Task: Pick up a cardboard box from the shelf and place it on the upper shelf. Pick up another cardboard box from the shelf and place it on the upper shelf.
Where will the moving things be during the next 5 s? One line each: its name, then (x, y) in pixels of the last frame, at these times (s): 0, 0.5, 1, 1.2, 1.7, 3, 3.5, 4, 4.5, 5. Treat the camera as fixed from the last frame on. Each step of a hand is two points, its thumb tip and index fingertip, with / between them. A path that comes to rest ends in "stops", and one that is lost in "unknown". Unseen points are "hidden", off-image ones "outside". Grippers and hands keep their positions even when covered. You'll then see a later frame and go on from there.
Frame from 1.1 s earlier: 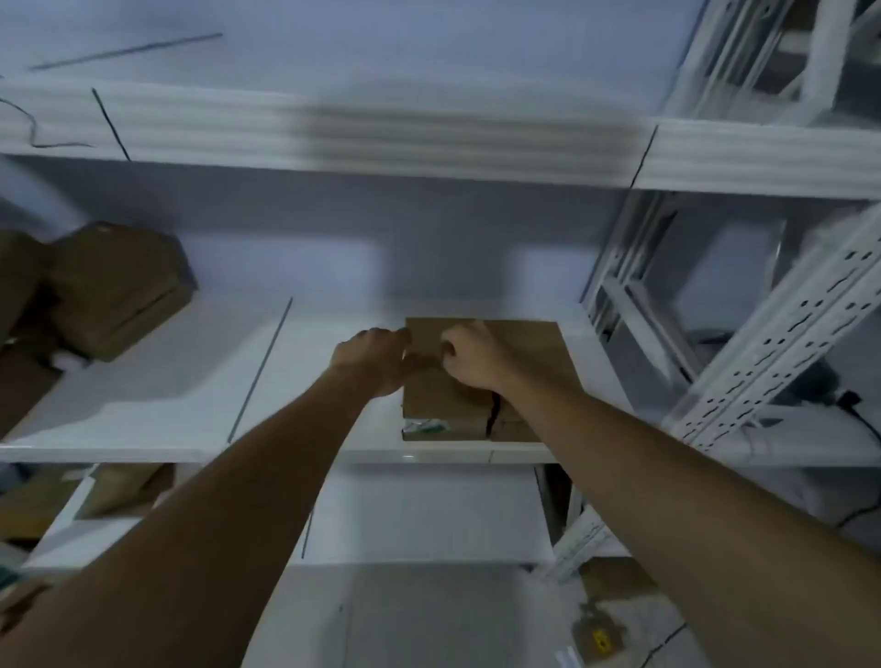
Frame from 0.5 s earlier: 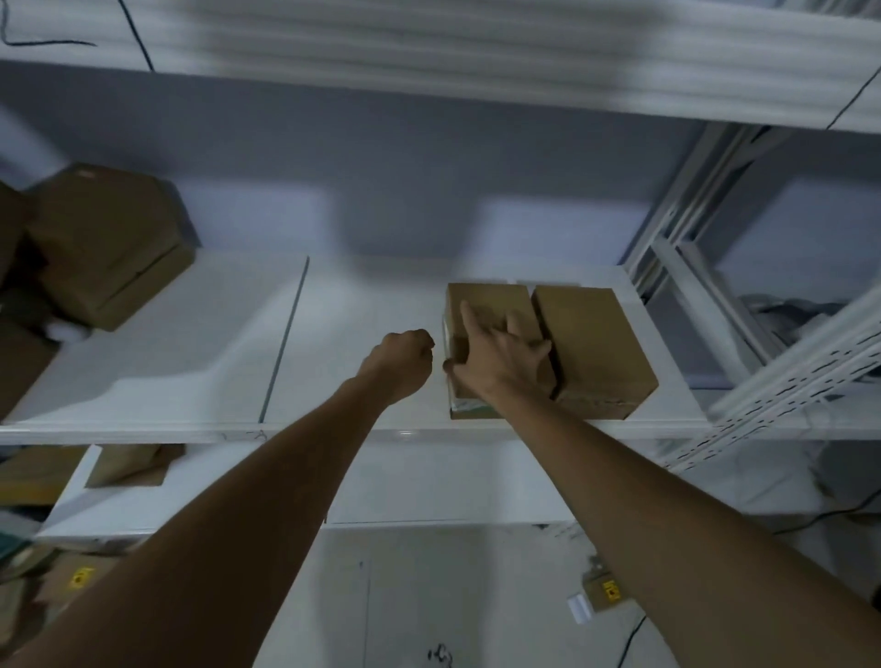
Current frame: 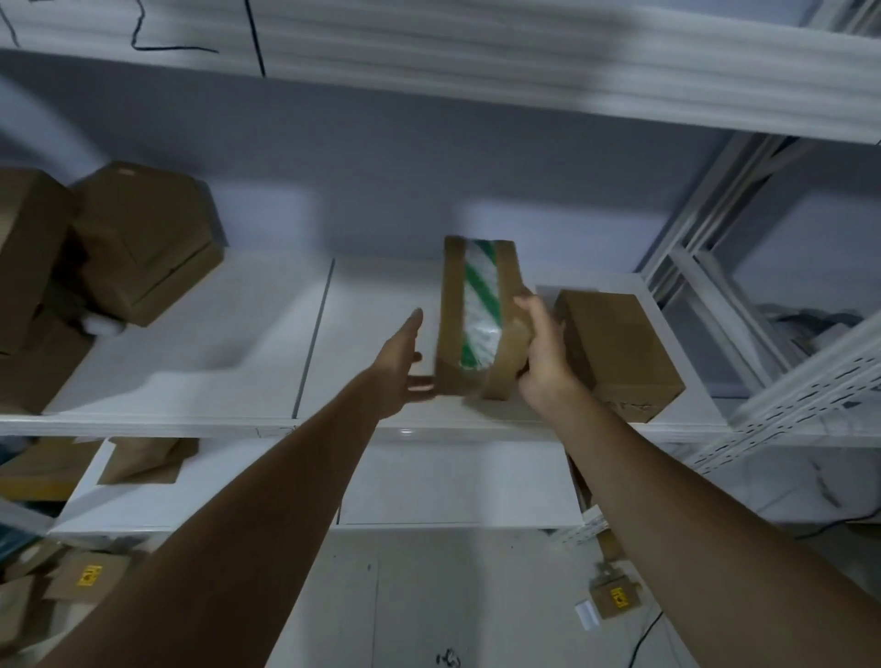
cardboard box with green and white tape: (480, 318) (447, 276) (388, 303) (296, 325) outside outside outside stops
left hand: (426, 315)/(424, 340) (422, 286)/(398, 250) (335, 354)/(301, 282) (181, 428)/(139, 318) unknown
right hand: (513, 300)/(500, 297) (488, 284)/(490, 266) (441, 352)/(452, 299) (348, 422)/(376, 325) unknown

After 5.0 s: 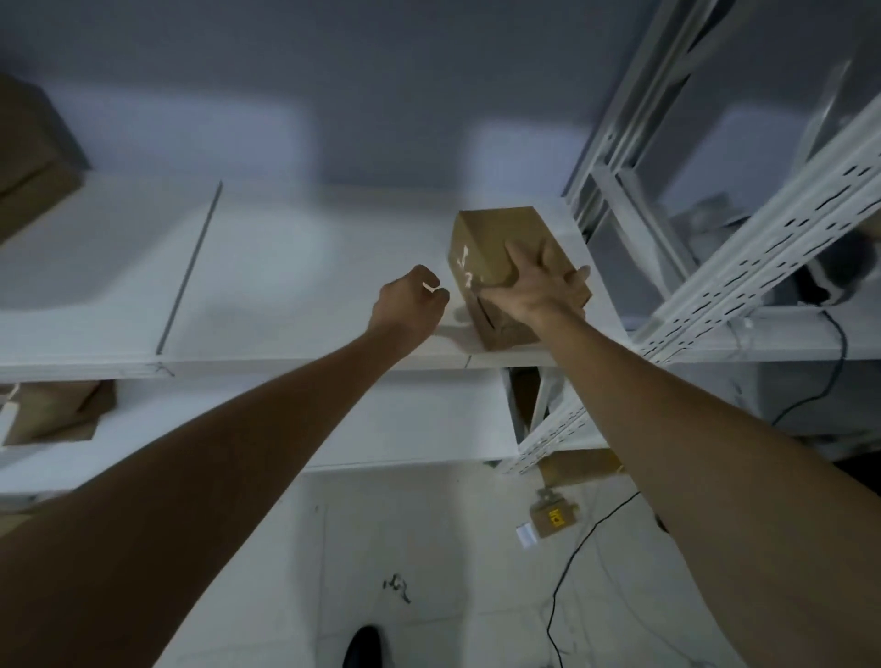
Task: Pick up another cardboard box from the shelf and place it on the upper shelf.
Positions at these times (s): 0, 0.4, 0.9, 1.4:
plain cardboard box with shipping label: (515, 275) (532, 244) outside hidden
left hand: (441, 292)/(437, 289) (450, 277)/(418, 276) (408, 158)/(325, 45) unknown
right hand: (471, 289)/(506, 247) (597, 275)/(534, 276) outside/(690, 27) unknown

